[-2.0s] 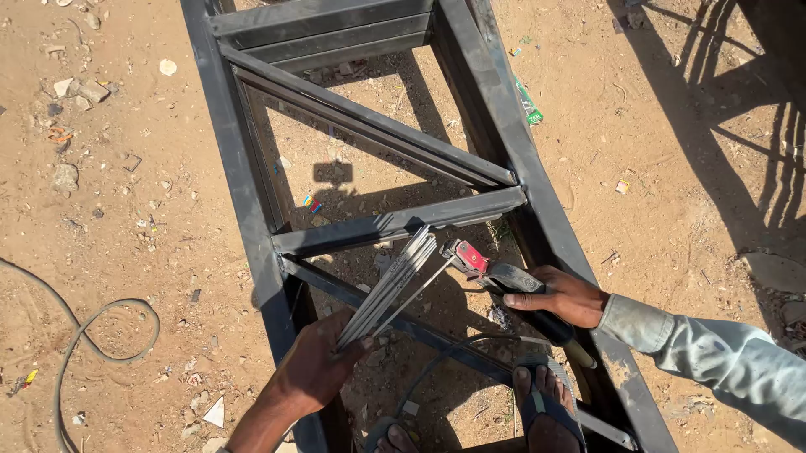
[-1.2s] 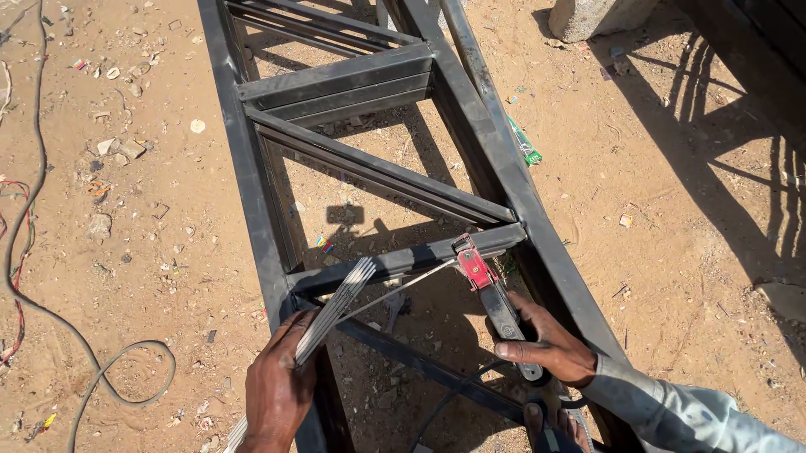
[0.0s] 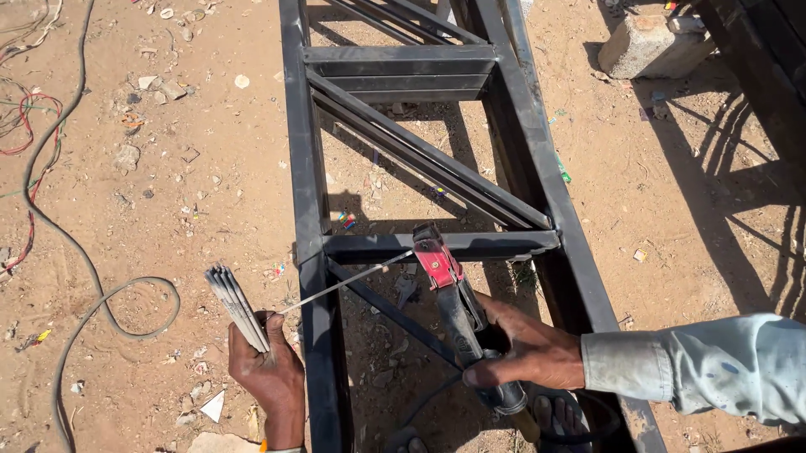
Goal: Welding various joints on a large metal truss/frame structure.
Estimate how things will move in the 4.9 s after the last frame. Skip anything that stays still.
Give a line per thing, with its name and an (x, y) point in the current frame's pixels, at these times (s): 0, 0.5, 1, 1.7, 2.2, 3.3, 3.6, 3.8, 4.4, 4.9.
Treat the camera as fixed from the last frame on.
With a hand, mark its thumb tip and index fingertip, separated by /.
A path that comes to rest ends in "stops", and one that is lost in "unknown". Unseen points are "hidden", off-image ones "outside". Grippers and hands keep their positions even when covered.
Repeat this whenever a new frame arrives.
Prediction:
red and black electrode holder: (458, 315) (437, 359) (465, 285) (462, 311) (462, 298) (406, 339) stops
bundle of welding rods: (244, 317) (246, 322) (272, 330) (313, 328) (337, 364) (341, 369) stops
single welding electrode: (345, 282) (353, 298) (416, 209) (414, 247) (406, 234) (378, 265) stops
left hand: (280, 313)/(273, 317) (288, 308)/(289, 312) (298, 341)/(297, 346) (329, 346)/(326, 364) (374, 384)/(374, 367) (372, 374)/(368, 363) stops
right hand: (472, 377)/(445, 296) (433, 431)/(425, 359) (443, 314)/(472, 265) (431, 349)/(461, 304) (442, 320)/(447, 303) (375, 371)/(387, 351) stops

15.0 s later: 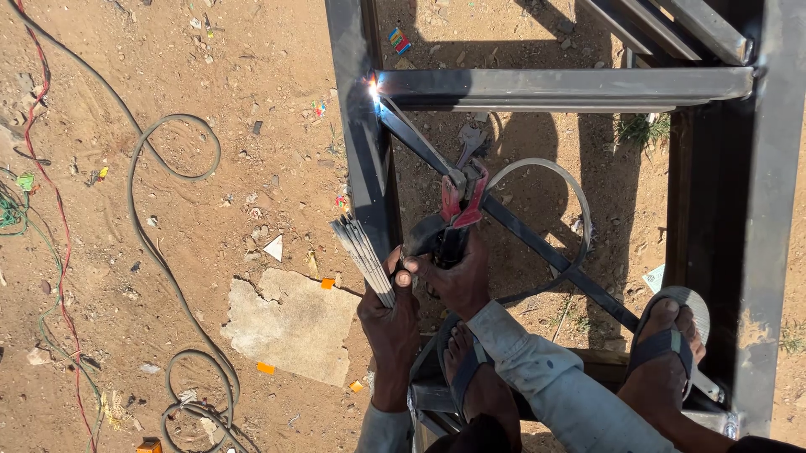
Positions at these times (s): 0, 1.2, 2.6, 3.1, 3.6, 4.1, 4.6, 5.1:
red and black electrode holder: (452, 220) (554, 162) (629, 256) (628, 269) (636, 258) (641, 256) stops
bundle of welding rods: (365, 262) (337, 247) (565, 315) (563, 299) (571, 282) (578, 281) stops
single welding electrode: (414, 130) hidden (632, 128) (636, 160) (647, 158) (652, 158) stops
left hand: (402, 270)/(401, 248) (390, 260)/(402, 247) (549, 324)/(580, 284) (576, 322)/(570, 326) (584, 309)/(573, 317) (593, 305)/(587, 300) (598, 303)/(590, 298) (590, 305)/(583, 303)
right hand: (410, 262)/(425, 236) (516, 213)/(519, 197) (613, 295)/(627, 251) (616, 302)/(636, 273) (623, 290)/(640, 268) (632, 285)/(647, 265) stops

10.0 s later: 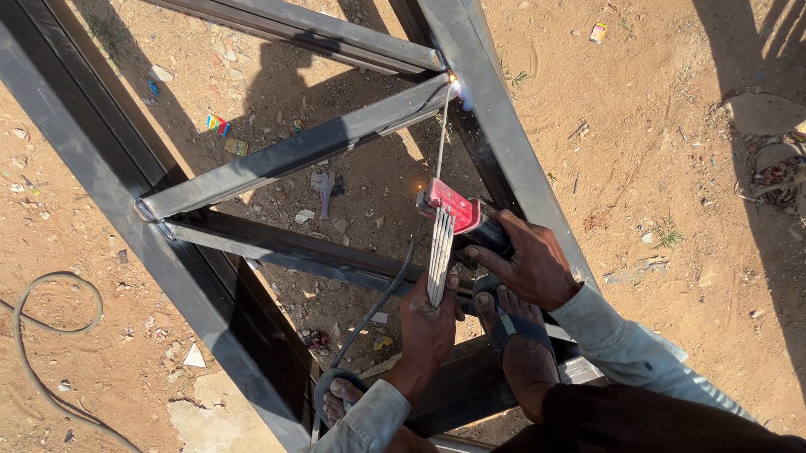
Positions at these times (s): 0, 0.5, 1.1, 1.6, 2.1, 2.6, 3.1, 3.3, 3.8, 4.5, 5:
left hand: (457, 277)/(456, 262) (456, 278)/(458, 264) (456, 276)/(457, 263) (457, 276)/(458, 261) (458, 276)/(458, 261) (457, 276)/(458, 264) (455, 275)/(456, 264) (455, 274)/(456, 267) (456, 276)/(458, 271) (456, 274)/(459, 264) (455, 273)/(457, 280)
right hand: (469, 255)/(490, 233) (467, 257)/(479, 212) (465, 257)/(482, 228) (465, 256)/(479, 229) (466, 255)/(479, 223) (463, 255)/(477, 218) (463, 254)/(479, 222) (462, 254)/(475, 214) (462, 254)/(475, 220) (463, 253)/(475, 213) (463, 254)/(473, 214)

